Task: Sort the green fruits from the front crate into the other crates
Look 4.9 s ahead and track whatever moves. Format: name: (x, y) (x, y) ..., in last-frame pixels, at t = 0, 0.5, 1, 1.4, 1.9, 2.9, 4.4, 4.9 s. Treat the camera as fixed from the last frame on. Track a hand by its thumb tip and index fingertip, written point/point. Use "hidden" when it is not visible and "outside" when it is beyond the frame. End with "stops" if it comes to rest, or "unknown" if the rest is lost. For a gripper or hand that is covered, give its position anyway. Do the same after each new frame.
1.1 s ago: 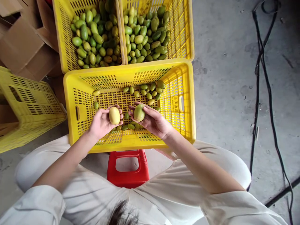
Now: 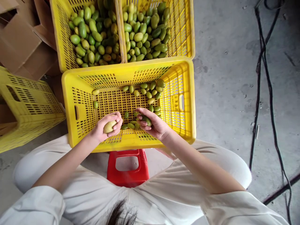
pale yellow mango: (110, 127) (118, 119) (111, 112) (110, 121) (113, 114) (108, 126) (102, 113) (112, 114)
green mango: (146, 121) (146, 111) (139, 112) (148, 120) (139, 115) (145, 116) (147, 110) (140, 108)
left hand: (119, 116)/(116, 122) (119, 118)/(120, 111) (110, 105)/(115, 107) (119, 117)/(118, 119) (115, 108)/(115, 106) (119, 115)/(113, 121) (112, 109)/(107, 106) (117, 112)/(115, 108)
right hand: (140, 109)/(139, 110) (143, 109)/(144, 104) (144, 105)/(137, 103) (139, 115)/(140, 113) (139, 111)/(137, 108) (139, 108)/(138, 109) (140, 109)/(141, 106) (141, 103)/(142, 102)

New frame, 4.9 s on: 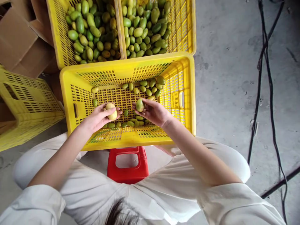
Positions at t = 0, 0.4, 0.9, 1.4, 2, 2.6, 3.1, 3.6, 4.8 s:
pale yellow mango: (111, 111) (102, 113) (105, 107) (109, 106) (105, 111) (105, 112) (104, 116) (105, 114) (110, 108)
green mango: (140, 105) (145, 117) (144, 108) (140, 105) (148, 111) (155, 108) (154, 105) (147, 102) (147, 102)
left hand: (116, 110)/(114, 106) (107, 97)/(109, 108) (114, 106)/(110, 102) (108, 98)/(111, 101) (104, 97)/(112, 104) (108, 100)/(110, 105) (112, 104)/(111, 111) (114, 115)/(112, 109) (109, 99)/(115, 103)
right hand: (141, 101)/(141, 100) (133, 108)/(137, 108) (137, 109)/(138, 105) (142, 98)/(138, 96) (149, 95)/(143, 102) (152, 96)/(148, 99) (147, 102)/(152, 99) (148, 100)/(149, 93) (147, 91)/(142, 97)

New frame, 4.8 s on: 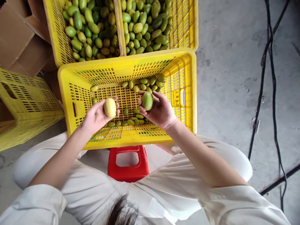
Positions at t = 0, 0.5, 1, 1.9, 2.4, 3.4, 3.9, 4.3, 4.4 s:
pale yellow mango: (110, 108) (104, 116) (106, 114) (106, 116) (103, 115) (106, 116) (108, 117) (87, 58) (66, 2)
green mango: (147, 101) (151, 110) (148, 103) (149, 113) (152, 110) (142, 118) (147, 17) stops
left hand: (109, 98)/(115, 102) (113, 100)/(110, 111) (116, 111)/(112, 111) (110, 97)/(111, 112) (113, 100)/(107, 109) (109, 105)/(111, 110) (109, 111)/(109, 111) (74, 46)/(80, 46) (58, 28)/(64, 31)
right hand: (148, 89)/(143, 95) (144, 95)/(148, 104) (142, 103)/(145, 99) (143, 99)/(145, 107) (144, 97)/(149, 104) (140, 111)/(137, 113) (153, 91)/(151, 87) (136, 127)/(138, 119) (137, 125)/(138, 120)

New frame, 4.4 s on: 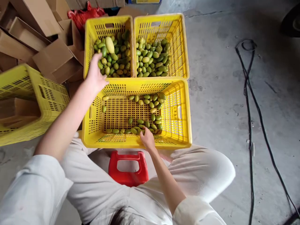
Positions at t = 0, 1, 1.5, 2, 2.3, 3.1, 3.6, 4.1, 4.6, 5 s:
light green mango: (109, 131) (109, 131) (119, 127) (127, 121) (146, 129) (147, 116) (142, 111) (140, 108) (144, 110) (138, 108)
green mango: (143, 132) hidden hidden hidden (139, 123) (145, 126) (146, 118) (154, 121) (156, 115) (153, 112)
left hand: (104, 58)/(103, 59) (119, 133)/(117, 130) (119, 132)/(118, 130) (125, 126)/(125, 123) (137, 125)/(138, 123) (135, 123)/(135, 118) (136, 116)/(132, 117) (133, 113)/(130, 112) (134, 116)/(132, 113) (128, 108)/(130, 108)
right hand: (141, 131)/(142, 127) (145, 125)/(139, 120) unknown

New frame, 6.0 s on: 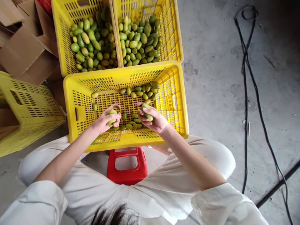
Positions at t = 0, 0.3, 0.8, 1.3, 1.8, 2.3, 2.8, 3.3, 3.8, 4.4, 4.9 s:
light green mango: (112, 117) (116, 113) (113, 113) (113, 116) (114, 117) (113, 110) (117, 113) (110, 114) (115, 117) (113, 110) (120, 115)
green mango: (147, 113) (141, 108) (147, 113) (146, 116) (146, 116) (140, 110) (142, 109) (145, 111) (142, 112) (142, 108) (147, 105)
left hand: (121, 116)/(120, 110) (118, 111)/(120, 108) (115, 107)/(118, 108) (122, 116)/(119, 114) (121, 115)/(121, 113) (112, 102)/(117, 105) (116, 109)/(120, 108) (119, 110)/(116, 110) (124, 121)/(119, 115) (114, 105)/(114, 106) (122, 114)/(125, 110)
right hand: (143, 108)/(139, 105) (145, 102)/(140, 101) (145, 101)/(141, 106) (140, 110)/(142, 109) (140, 110)/(142, 109) (143, 104)/(138, 103) (147, 101)/(141, 102) (141, 107)/(141, 106) (141, 106)/(142, 105) (144, 104)/(142, 99) (149, 98)/(146, 100)

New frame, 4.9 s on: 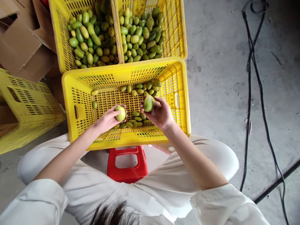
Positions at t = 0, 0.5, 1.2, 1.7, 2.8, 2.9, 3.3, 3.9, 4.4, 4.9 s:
light green mango: (120, 113) (118, 119) (118, 119) (114, 115) (117, 115) (115, 118) (121, 114) (118, 113) (113, 118) (112, 117)
green mango: (149, 103) (150, 110) (145, 117) (146, 114) (139, 111) (142, 112) (142, 109) (148, 108) (149, 114) (149, 116)
left hand: (123, 112)/(125, 109) (125, 116)/(124, 114) (121, 111)/(123, 114) (123, 113)/(120, 112) (123, 110)/(120, 110) (125, 116)/(121, 114) (123, 112)/(124, 109) (119, 105)/(121, 108) (120, 108)/(120, 114) (121, 111)/(118, 111)
right hand: (151, 96)/(147, 98) (145, 104)/(146, 102) (140, 108)/(137, 107) (139, 109)/(142, 109) (140, 109)/(139, 104) (137, 111)/(137, 107) (143, 101)/(139, 103) (148, 99)/(145, 101) (146, 99)/(143, 109) (142, 106)/(144, 107)

